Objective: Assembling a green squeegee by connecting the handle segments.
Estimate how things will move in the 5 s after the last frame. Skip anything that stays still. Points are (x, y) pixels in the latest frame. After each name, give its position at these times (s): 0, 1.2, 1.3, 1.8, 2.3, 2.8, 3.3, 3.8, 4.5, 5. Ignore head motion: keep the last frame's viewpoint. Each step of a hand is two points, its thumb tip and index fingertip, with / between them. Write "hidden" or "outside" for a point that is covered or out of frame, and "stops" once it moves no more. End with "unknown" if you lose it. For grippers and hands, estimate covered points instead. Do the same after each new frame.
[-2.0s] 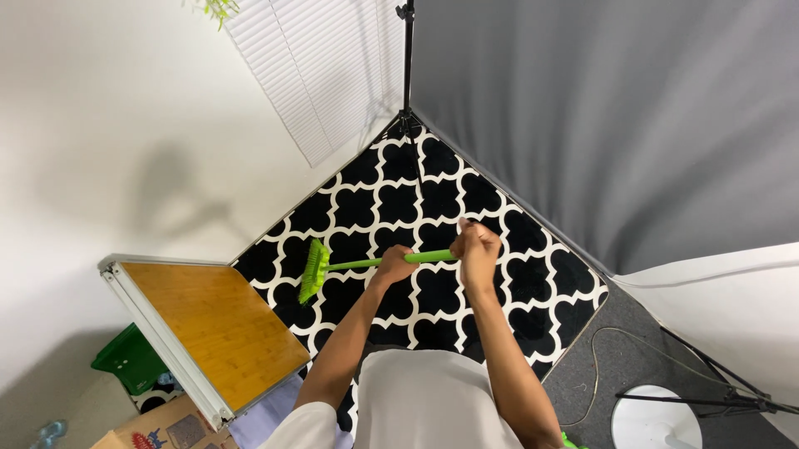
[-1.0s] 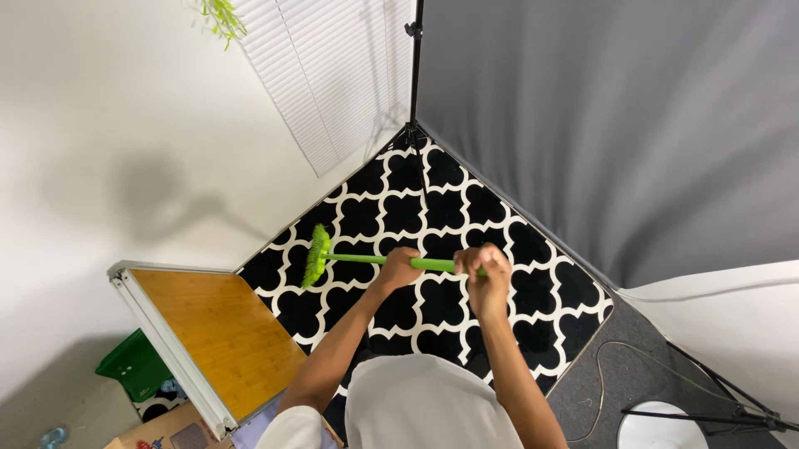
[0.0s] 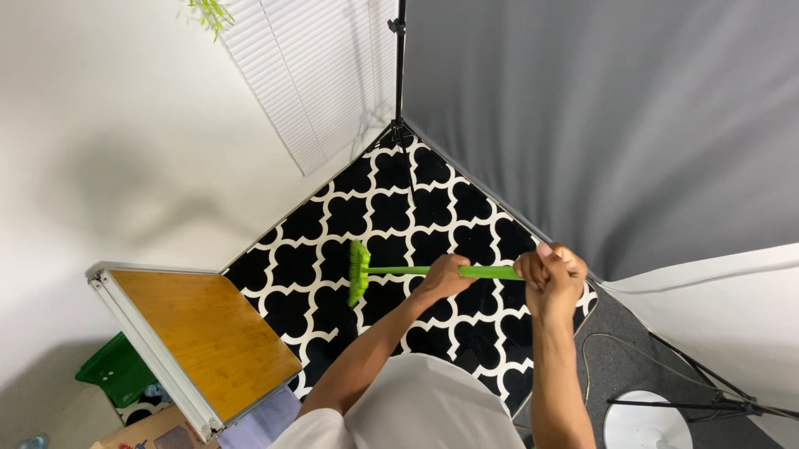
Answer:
green long-handled broom: (421, 271) (435, 271) (414, 269) (395, 268) (459, 270) (360, 267) (440, 269) (405, 264) (434, 280) (389, 269)
left hand: (477, 276)/(463, 279) (488, 276)/(472, 282) (468, 272)/(455, 277) (445, 269)/(430, 277) (522, 276)/(501, 283) (413, 269)/(401, 274) (495, 267)/(480, 278) (457, 267)/(444, 272) (478, 277)/(470, 281) (445, 268)/(432, 271)
right hand: (545, 245)/(554, 280) (551, 243)/(559, 280) (532, 243)/(540, 277) (494, 240)/(501, 267) (574, 230)/(578, 267) (458, 229)/(459, 256) (534, 224)/(538, 260) (515, 234)/(525, 265) (506, 250)/(531, 276) (499, 232)/(513, 262)

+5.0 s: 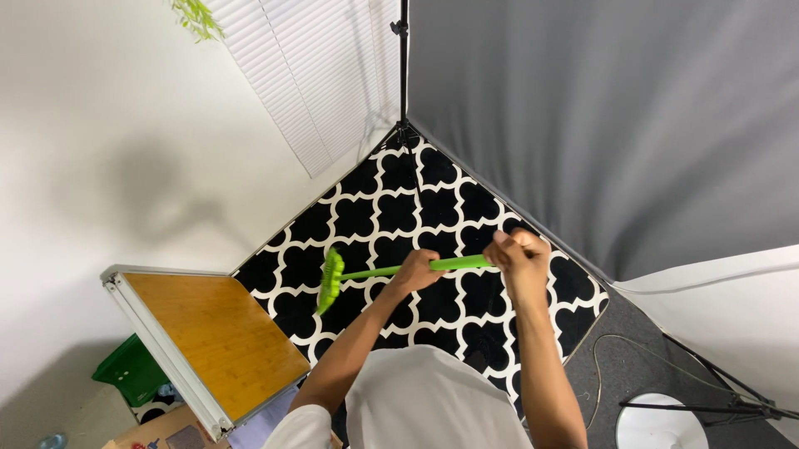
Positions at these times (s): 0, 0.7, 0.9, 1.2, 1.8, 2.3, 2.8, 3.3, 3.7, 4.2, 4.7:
green long-handled broom: (391, 271) (430, 277) (452, 278) (409, 273) (397, 271) (466, 291) (369, 267) (463, 274) (411, 264) (360, 267) (497, 278)
left hand: (448, 270)/(435, 272) (487, 279)/(478, 282) (510, 282)/(499, 283) (463, 277)/(453, 278) (446, 274)/(438, 281) (532, 303)/(522, 305) (412, 265)/(403, 273) (517, 274)/(503, 283) (467, 265)/(456, 270) (398, 262)/(390, 270) (514, 280)/(504, 283)
right hand: (498, 233)/(512, 263) (523, 244)/(532, 270) (550, 245)/(566, 275) (510, 248)/(523, 273) (495, 237)/(501, 266) (592, 269)/(606, 301) (462, 241)/(469, 267) (558, 238)/(570, 272) (546, 229)/(547, 261) (434, 227)/(442, 254) (513, 250)/(525, 282)

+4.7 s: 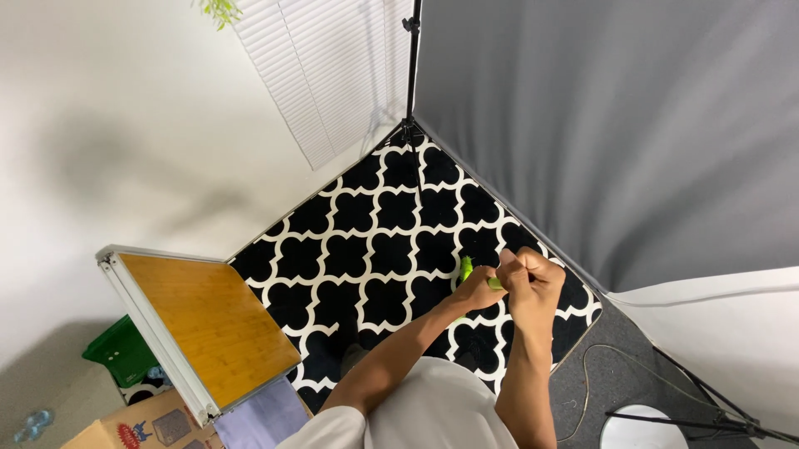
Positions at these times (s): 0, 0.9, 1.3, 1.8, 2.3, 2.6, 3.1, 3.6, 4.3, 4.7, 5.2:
green long-handled broom: (491, 282) (376, 267) (449, 288) (354, 270) (441, 293) (427, 292) (342, 274) (433, 288) (359, 265) (447, 285) (418, 286)
left hand: (508, 285)/(498, 288) (422, 265)/(409, 274) (507, 291)/(489, 296) (408, 269)/(397, 274) (500, 298)/(486, 302) (490, 297)/(469, 302) (386, 275)/(374, 280) (486, 291)/(470, 298) (403, 264)/(392, 266) (490, 292)/(487, 274) (464, 260)/(456, 288)
right hand: (508, 255)/(518, 288) (463, 232)/(467, 262) (559, 253)/(554, 290) (457, 228)/(451, 264) (565, 261)/(554, 301) (571, 273)/(557, 311) (437, 241)/(438, 272) (541, 245)/(538, 285) (488, 218)/(470, 251) (593, 239)/(573, 277) (577, 250)/(559, 278)

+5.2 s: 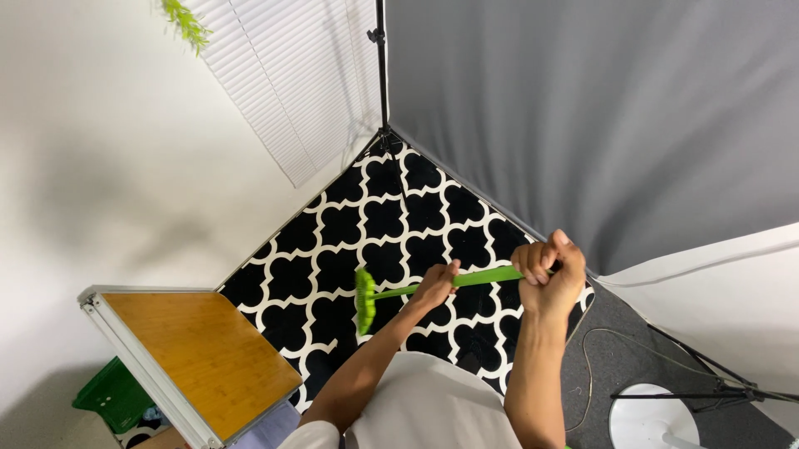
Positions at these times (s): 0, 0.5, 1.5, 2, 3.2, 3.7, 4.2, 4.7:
green long-handled broom: (413, 289) (375, 295) (348, 281) (441, 284) (416, 280) (391, 279) (372, 282) (417, 283)
left hand: (456, 259)/(451, 288) (406, 265)/(406, 278) (382, 256)/(381, 281) (482, 260)/(476, 285) (451, 253)/(452, 277) (432, 253)/(428, 281) (401, 254)/(406, 282) (455, 257)/(450, 291)
right hand: (563, 234)/(549, 264) (458, 235)/(470, 264) (437, 238)/(448, 268) (551, 236)/(554, 273) (518, 225)/(522, 257) (512, 228)/(514, 260) (450, 238)/(460, 265) (537, 253)/(534, 287)

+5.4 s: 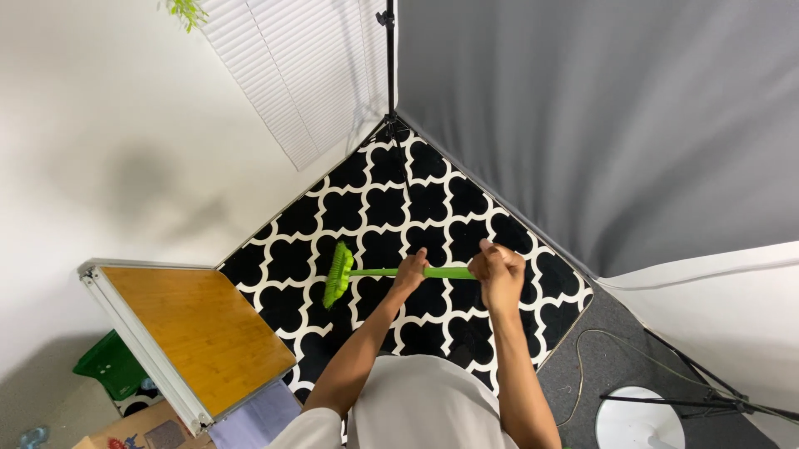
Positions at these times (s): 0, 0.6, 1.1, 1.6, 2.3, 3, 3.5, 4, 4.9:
green long-handled broom: (392, 272) (416, 284) (358, 281) (314, 266) (361, 265) (315, 283) (354, 282) (314, 280) (329, 271)
left hand: (424, 247)/(422, 276) (444, 258)/(441, 284) (401, 247)/(397, 279) (355, 248)/(354, 275) (405, 243)/(401, 273) (358, 260)/(358, 286) (403, 257)/(400, 287) (356, 256)/(359, 280) (375, 249)/(373, 278)
right hand: (487, 245)/(492, 275) (505, 263)/(510, 293) (418, 254)/(428, 282) (391, 252)/(398, 283) (448, 246)/(454, 278) (389, 262)/(396, 291) (433, 262)/(440, 295) (392, 262)/(408, 290) (407, 260)/(423, 291)

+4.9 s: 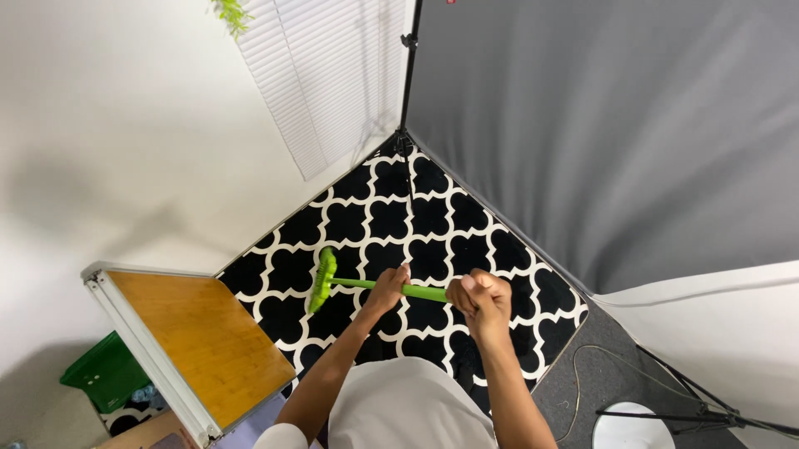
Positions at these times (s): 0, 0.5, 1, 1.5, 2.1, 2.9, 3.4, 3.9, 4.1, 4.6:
green long-handled broom: (372, 284) (370, 294) (447, 298) (351, 295) (449, 300) (362, 300) (464, 308) (400, 281) (366, 275) (413, 308)
left hand: (407, 264)/(403, 291) (400, 273)/(399, 300) (482, 277)/(472, 309) (382, 271)/(382, 296) (483, 277)/(477, 307) (391, 278)/(392, 302) (496, 293)/(488, 324) (434, 271)/(425, 301) (401, 269)/(394, 295) (456, 310)/(442, 335)
right hand: (468, 276)/(481, 306) (457, 276)/(463, 304) (569, 282)/(568, 315) (451, 275)/(455, 299) (562, 283)/(570, 319) (448, 276)/(459, 304) (567, 308)/(569, 343) (510, 308)/(519, 335) (457, 294)/(462, 321) (521, 341)/(515, 376)

